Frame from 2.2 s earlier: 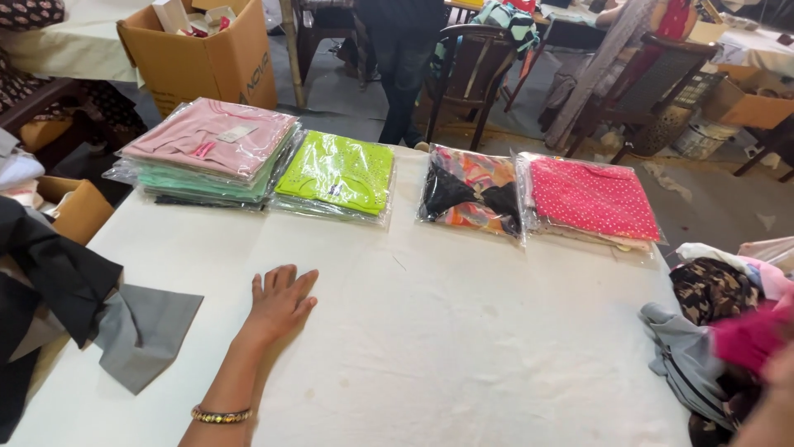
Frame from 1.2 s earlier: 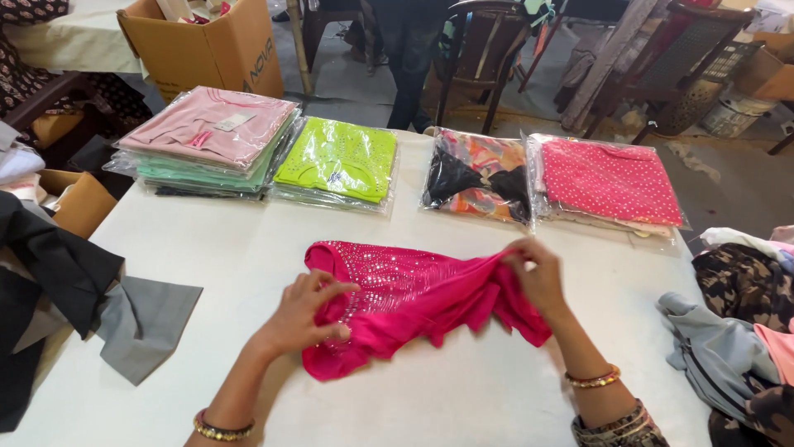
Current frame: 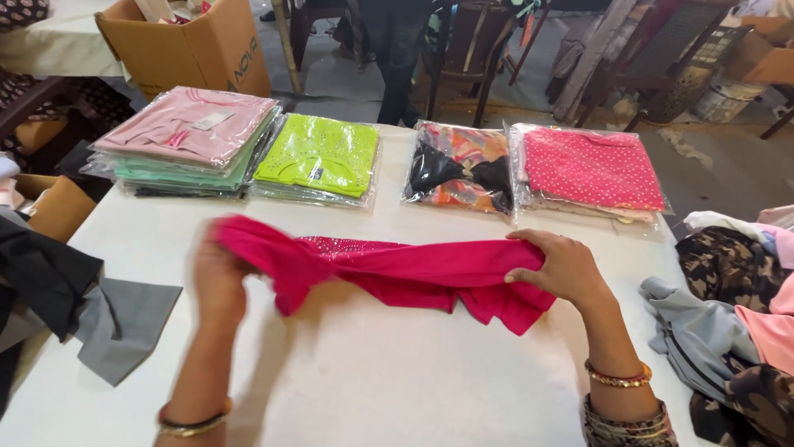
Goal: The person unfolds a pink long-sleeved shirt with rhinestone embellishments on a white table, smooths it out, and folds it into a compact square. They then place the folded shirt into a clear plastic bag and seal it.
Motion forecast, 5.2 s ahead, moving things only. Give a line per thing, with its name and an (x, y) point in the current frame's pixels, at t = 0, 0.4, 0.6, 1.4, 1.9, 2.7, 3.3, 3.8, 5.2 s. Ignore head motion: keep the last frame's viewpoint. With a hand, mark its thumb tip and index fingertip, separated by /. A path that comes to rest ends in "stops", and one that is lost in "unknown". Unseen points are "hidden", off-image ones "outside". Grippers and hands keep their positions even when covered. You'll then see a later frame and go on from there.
magenta rhinestone long-sleeved shirt: (397, 271) (405, 278) (398, 281) (400, 80) (395, 197) (410, 243) (427, 292) (431, 287) (422, 281)
left hand: (236, 234)/(241, 223) (319, 326)/(304, 275) (264, 293)/(271, 273) unknown
right hand: (506, 276)/(512, 238) (533, 272)/(524, 252) (541, 278)/(533, 266) (663, 81)/(652, 53) (520, 277)/(517, 266) (559, 303)/(568, 298) (481, 342)/(476, 300) (562, 331)/(573, 294) (454, 301)/(450, 260)

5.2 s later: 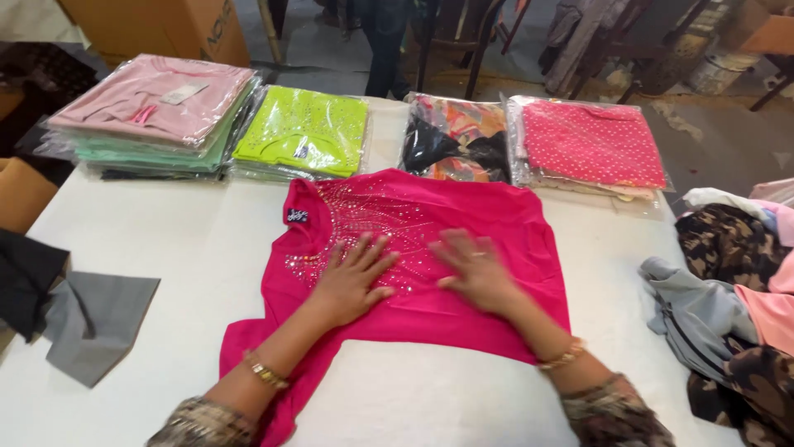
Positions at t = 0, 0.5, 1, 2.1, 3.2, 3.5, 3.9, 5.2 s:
magenta rhinestone long-sleeved shirt: (412, 263) (410, 271) (410, 266) (412, 267) (411, 271) (408, 274) (413, 276) (422, 284)
left hand: (387, 287)/(390, 245) (271, 407)/(266, 350) (278, 268)/(263, 250) (270, 321)/(255, 275) (373, 309)/(384, 270) (346, 310)/(350, 266) (401, 283)/(406, 246) (338, 202)/(321, 203)
right hand: (445, 282)/(440, 240) (511, 279)/(517, 234) (463, 327)/(451, 276) (483, 368)/(464, 339) (445, 321)/(438, 281) (543, 297)/(554, 257) (467, 273)/(466, 237) (529, 224)/(544, 193)

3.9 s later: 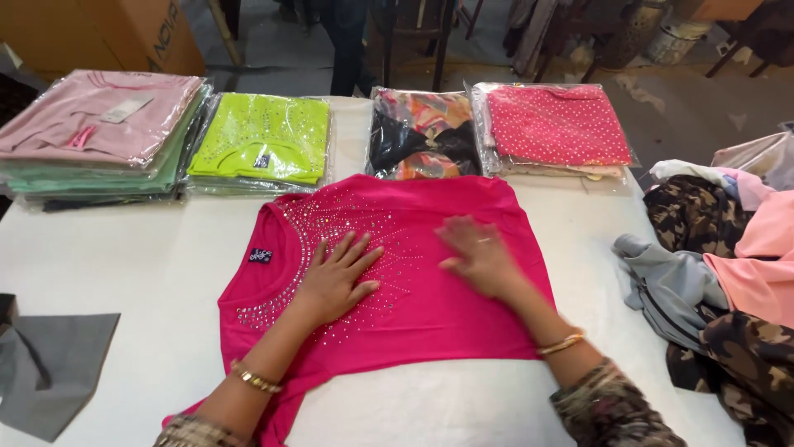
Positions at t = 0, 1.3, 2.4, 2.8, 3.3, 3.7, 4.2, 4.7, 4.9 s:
magenta rhinestone long-sleeved shirt: (391, 276) (402, 282) (409, 280) (399, 276) (394, 275) (396, 273) (394, 273) (400, 278) (404, 277)
left hand: (379, 283)/(381, 245) (307, 207)/(289, 210) (313, 193)/(314, 163) (297, 188)/(303, 152) (319, 196)/(303, 153) (304, 177)/(291, 149) (327, 196)/(325, 163) (364, 235)/(361, 197) (332, 202)/(330, 186)
right hand: (445, 266)/(441, 230) (502, 210)/(515, 178) (511, 191)/(519, 191) (508, 197)/(509, 182) (470, 207)/(472, 192) (506, 186)/(509, 180) (492, 191)/(493, 173) (511, 218)/(525, 192) (517, 197)/(531, 177)

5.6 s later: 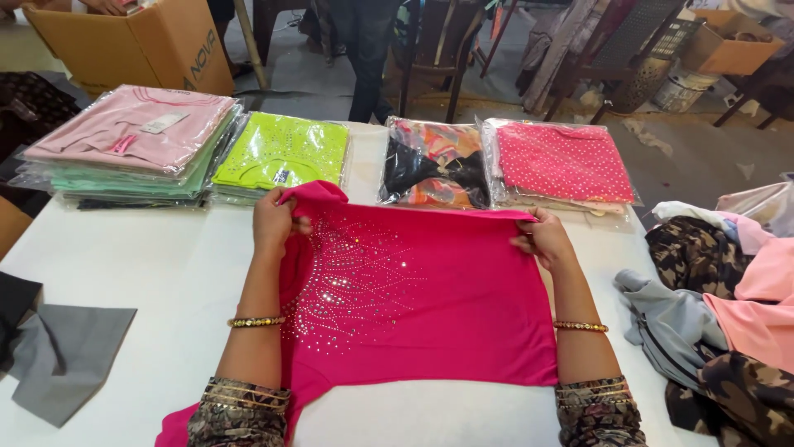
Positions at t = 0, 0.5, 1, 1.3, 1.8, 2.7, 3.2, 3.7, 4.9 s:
magenta rhinestone long-sleeved shirt: (409, 298) (414, 68) (408, 242) (409, 263) (413, 295) (408, 312) (409, 309) (422, 322) (421, 316)
left hand: (294, 201)/(297, 200) outside (254, 284)/(254, 274) (272, 346)/(264, 338) (268, 349)/(280, 328) (311, 222)/(321, 215) (317, 267)/(317, 254) (375, 294)/(387, 291) (348, 245)/(349, 218)
right hand: (521, 219)/(521, 215) (618, 65)/(633, 62) (564, 289)/(560, 277) (557, 327)/(552, 317) (569, 343)/(539, 312) (470, 286)/(464, 261) stops

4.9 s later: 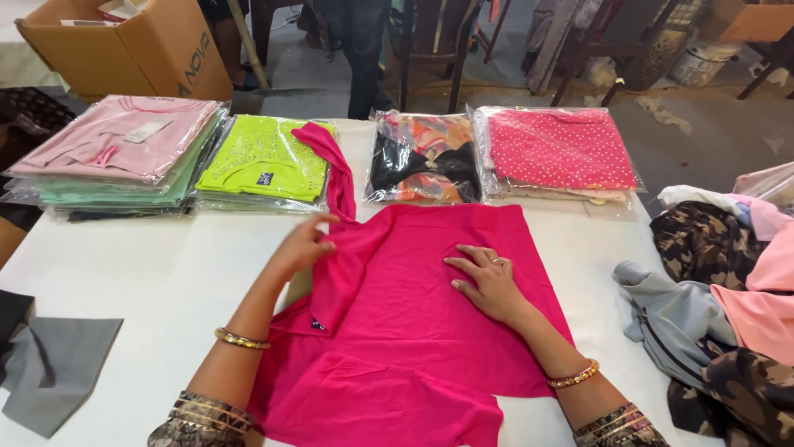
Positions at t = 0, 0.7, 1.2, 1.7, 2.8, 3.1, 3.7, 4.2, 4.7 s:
magenta rhinestone long-sleeved shirt: (409, 317) (403, 313) (391, 316) (402, 311) (395, 285) (397, 289) (383, 303) stops
left hand: (334, 247)/(335, 220) (298, 221)/(307, 210) (317, 288)/(315, 257) (300, 329)/(305, 291) (290, 306)/(297, 273) (299, 309)/(305, 264) (259, 385)/(295, 352) (250, 410)/(261, 388) (240, 429)/(252, 418)
right hand: (454, 284)/(448, 260) (453, 285)/(447, 261) (450, 290)/(455, 246) (535, 274)/(546, 245) (475, 384)/(465, 327) (465, 383)/(451, 362) (483, 404)/(474, 370) (564, 389)/(565, 375) (594, 397)/(594, 387)

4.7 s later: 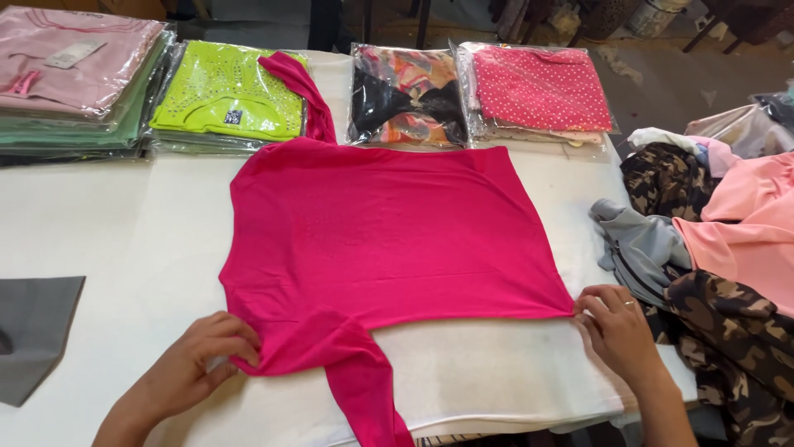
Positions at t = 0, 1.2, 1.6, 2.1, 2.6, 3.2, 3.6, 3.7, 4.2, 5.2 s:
magenta rhinestone long-sleeved shirt: (385, 242) (388, 247) (390, 235) (386, 244) (388, 241) (394, 245) (390, 246) (391, 244) (396, 233) (395, 217)
left hand: (246, 369)/(257, 358) (380, 234)/(375, 196) (305, 177)/(297, 146) (307, 149)/(300, 143) (372, 223)/(374, 189) (269, 297)/(272, 253) (380, 400)/(392, 392) (376, 335)/(388, 332) (303, 245)/(279, 204) (266, 261)/(280, 228)
right hand: (578, 317)/(579, 309) (411, 231)/(406, 197) (522, 151)/(525, 139) (512, 142)/(521, 142) (454, 211)/(454, 179) (520, 266)/(524, 230) (491, 326)/(477, 309) (493, 326)/(480, 307) (547, 320)/(533, 298) (543, 264)/(537, 224)

